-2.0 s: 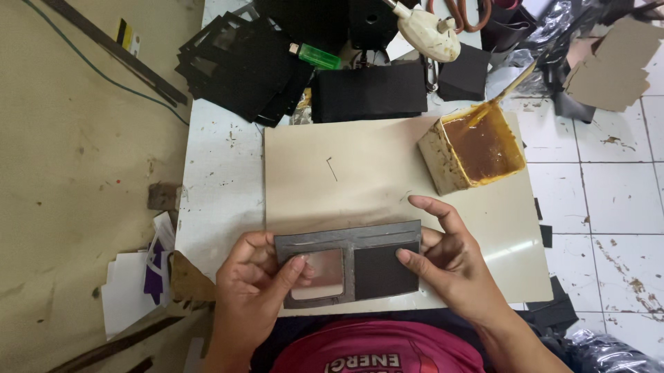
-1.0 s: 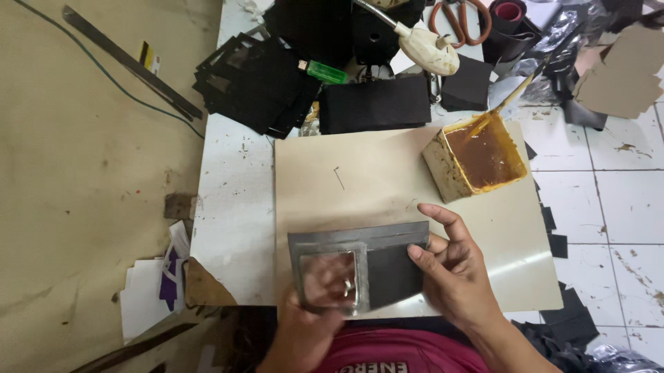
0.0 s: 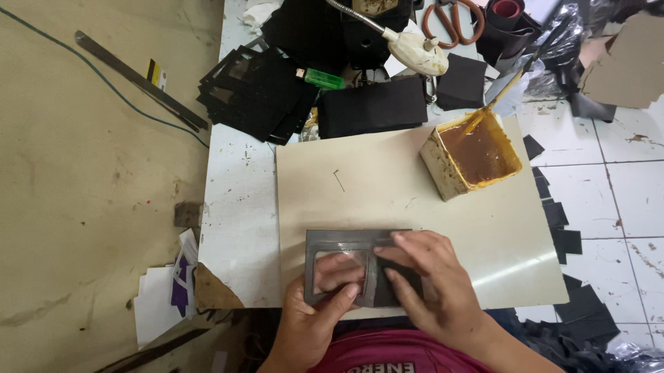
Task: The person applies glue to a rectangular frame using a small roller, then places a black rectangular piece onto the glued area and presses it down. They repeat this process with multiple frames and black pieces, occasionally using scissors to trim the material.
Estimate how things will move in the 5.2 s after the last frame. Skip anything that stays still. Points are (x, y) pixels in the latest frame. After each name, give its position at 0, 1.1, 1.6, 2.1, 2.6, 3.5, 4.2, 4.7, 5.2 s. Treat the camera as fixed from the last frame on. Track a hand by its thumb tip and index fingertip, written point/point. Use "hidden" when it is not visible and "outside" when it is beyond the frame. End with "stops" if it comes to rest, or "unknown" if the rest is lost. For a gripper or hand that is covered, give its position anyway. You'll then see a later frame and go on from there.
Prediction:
grey wallet frame with clear window: (365, 268) (348, 242) (346, 247) (351, 251) (349, 249) (342, 246) stops
small white glue applicator: hidden (548, 113) (605, 135) (498, 130) (477, 139) hidden (371, 222) (372, 244) (379, 283)
left hand: (356, 293)/(354, 264) (326, 224)/(325, 205) (334, 223)/(324, 200) (333, 223)/(328, 199) (336, 223)/(327, 197) (339, 231)/(321, 199) (341, 229)/(323, 195) stops
right hand: (392, 279)/(397, 243) (552, 129)/(544, 140) (603, 144)/(599, 132) (501, 138)/(502, 117) (489, 142)/(479, 125) (531, 240)/(522, 240) (373, 223)/(370, 214) (374, 248)/(371, 239) (382, 292)/(376, 275)

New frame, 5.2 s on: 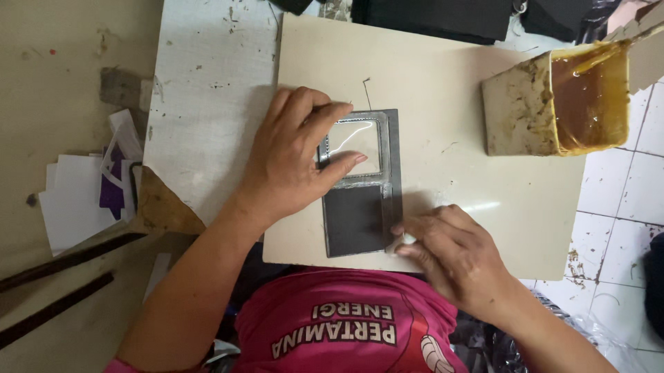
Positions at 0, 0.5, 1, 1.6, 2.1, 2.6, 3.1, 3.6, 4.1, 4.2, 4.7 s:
grey wallet frame with clear window: (360, 183) (357, 188) (338, 205) (337, 210) (335, 212) (340, 217) stops
small white glue applicator: (400, 243) (536, 235) (637, 91) (641, 123) (620, 159) (599, 198) (443, 182) (435, 214) (524, 257) (459, 232) (365, 189)
left hand: (363, 164)/(348, 115) (345, 153)/(354, 120) (298, 236)/(259, 171) (299, 224)/(285, 177) (302, 223)/(283, 177) (312, 229)/(292, 183) (315, 226)/(293, 178) (315, 224)/(293, 178) (315, 224)/(293, 180) stops
right hand: (402, 255)/(398, 233) (566, 234)/(567, 219) (654, 96)/(653, 81) (651, 119)/(652, 113) outside (615, 198)/(608, 182) (455, 184)/(450, 168) (443, 218)/(439, 199) (530, 261)/(533, 234) (473, 235)/(475, 219) (373, 195)/(374, 186)

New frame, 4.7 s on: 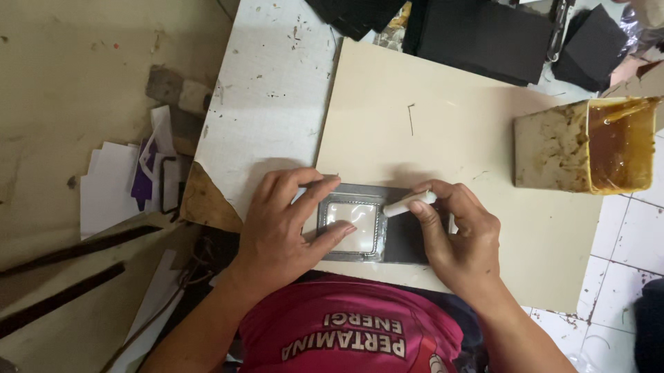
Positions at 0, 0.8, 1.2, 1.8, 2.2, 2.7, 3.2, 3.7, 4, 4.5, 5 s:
small white glue applicator: (409, 203) (587, 272) outside hidden hidden hidden hidden hidden hidden hidden hidden
black rectangular piece: hidden hidden hidden hidden (547, 126) (444, 273) (422, 259) (418, 251) (418, 252) (416, 250) (422, 247)
left hand: (355, 231)/(337, 186) (354, 232)/(336, 185) (357, 183)/(362, 157) (493, 65)/(494, 46) (522, 133)/(516, 131) (411, 264)/(407, 276) (405, 250)/(384, 271) (401, 242)/(374, 261) (398, 241)/(371, 260) (395, 244)/(369, 262) (389, 253)/(368, 257)
right hand: (417, 209)/(417, 201) (601, 262)/(566, 236) outside (565, 165)/(585, 141) outside (479, 273)/(520, 214) (458, 253)/(502, 208) (452, 238)/(502, 198) (449, 237)/(502, 198) (450, 237)/(506, 201) (463, 237)/(532, 200)

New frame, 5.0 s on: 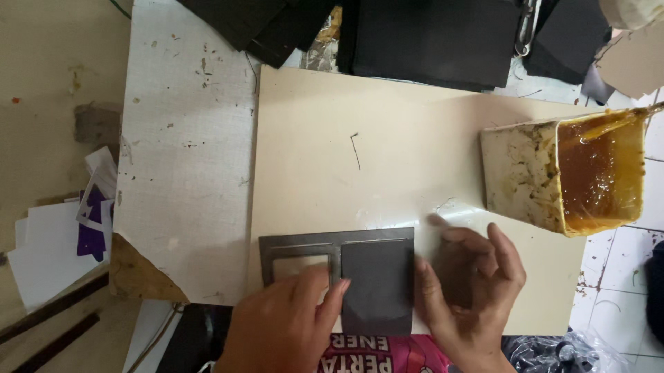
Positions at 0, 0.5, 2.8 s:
black rectangular piece: (378, 289) (372, 291) (403, 299)
left hand: (346, 295)/(322, 303) (375, 317)/(356, 266) (279, 329)/(297, 332)
right hand: (423, 274)/(492, 236) (407, 260)/(471, 212) (299, 347)/(284, 272)

